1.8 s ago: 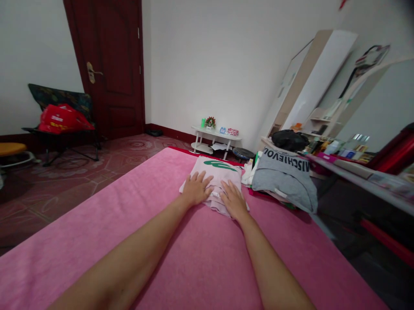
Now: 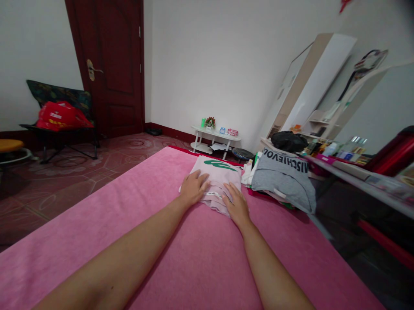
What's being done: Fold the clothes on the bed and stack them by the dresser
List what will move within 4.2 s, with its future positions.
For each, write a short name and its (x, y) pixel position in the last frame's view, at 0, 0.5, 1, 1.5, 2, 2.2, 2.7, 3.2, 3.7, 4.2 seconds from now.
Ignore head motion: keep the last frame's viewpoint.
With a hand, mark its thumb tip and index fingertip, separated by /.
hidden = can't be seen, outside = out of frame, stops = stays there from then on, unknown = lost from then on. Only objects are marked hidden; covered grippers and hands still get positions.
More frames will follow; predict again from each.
pink sweatshirt with green logo: (215, 182) (218, 183) (238, 183) (303, 259) (294, 264) stops
left hand: (208, 181)/(206, 174) (205, 183)/(195, 170) (231, 166)/(226, 152) (295, 276)/(283, 238) (263, 240)/(258, 225) (247, 233)/(252, 233) (247, 243)/(254, 245) (250, 241)/(258, 248) (247, 231)/(255, 235) (247, 232)/(255, 236)
right hand: (225, 194)/(225, 184) (237, 187)/(241, 184) (260, 174)/(254, 169) (339, 260)/(333, 238) (272, 213)/(274, 202) (284, 216)/(281, 207) (297, 220)/(289, 213) stops

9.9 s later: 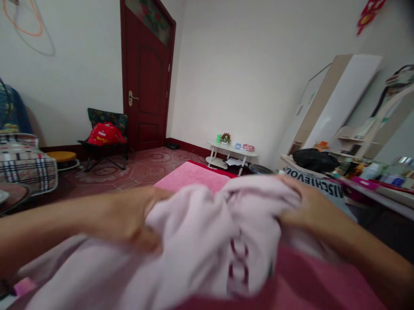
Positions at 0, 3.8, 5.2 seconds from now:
pink sweatshirt with green logo: (207, 241) (193, 183) (187, 188)
gray sweatshirt with black lettering: (320, 189) (320, 189) (316, 198)
left hand: (164, 237)/(181, 211) (194, 188)/(192, 176) (191, 190)/(192, 178)

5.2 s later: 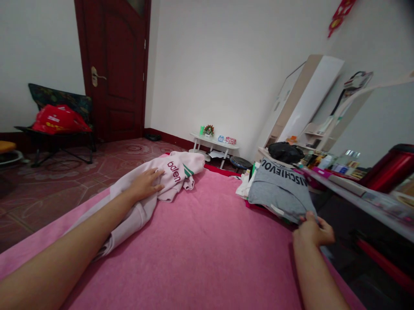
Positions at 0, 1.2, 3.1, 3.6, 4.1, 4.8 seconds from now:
gray sweatshirt with black lettering: (281, 189) (198, 258) hidden (169, 260) (156, 231) (141, 199)
left hand: (163, 185)/(165, 172) (203, 240)/(204, 228) unknown
right hand: (312, 208)/(316, 210) (221, 219)/(218, 194) unknown

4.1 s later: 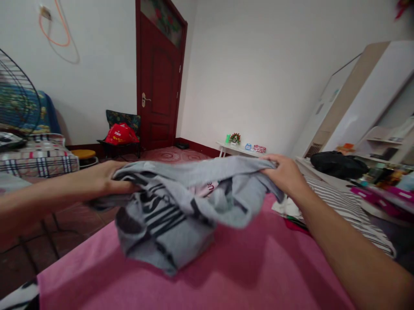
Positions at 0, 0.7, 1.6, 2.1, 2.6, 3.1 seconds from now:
gray sweatshirt with black lettering: (198, 238) (185, 205) (183, 197) stops
striped shirt: (343, 211) (343, 211) (325, 213) (259, 246) (234, 263) (272, 215)

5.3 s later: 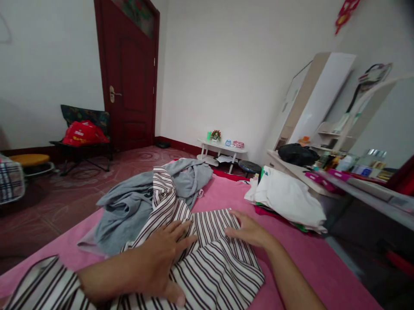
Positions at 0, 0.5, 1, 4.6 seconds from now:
striped shirt: (197, 258) (152, 262) (137, 186) (161, 214)
right hand: (225, 238)/(226, 212) outside/(226, 296) (243, 145)/(242, 137) unknown

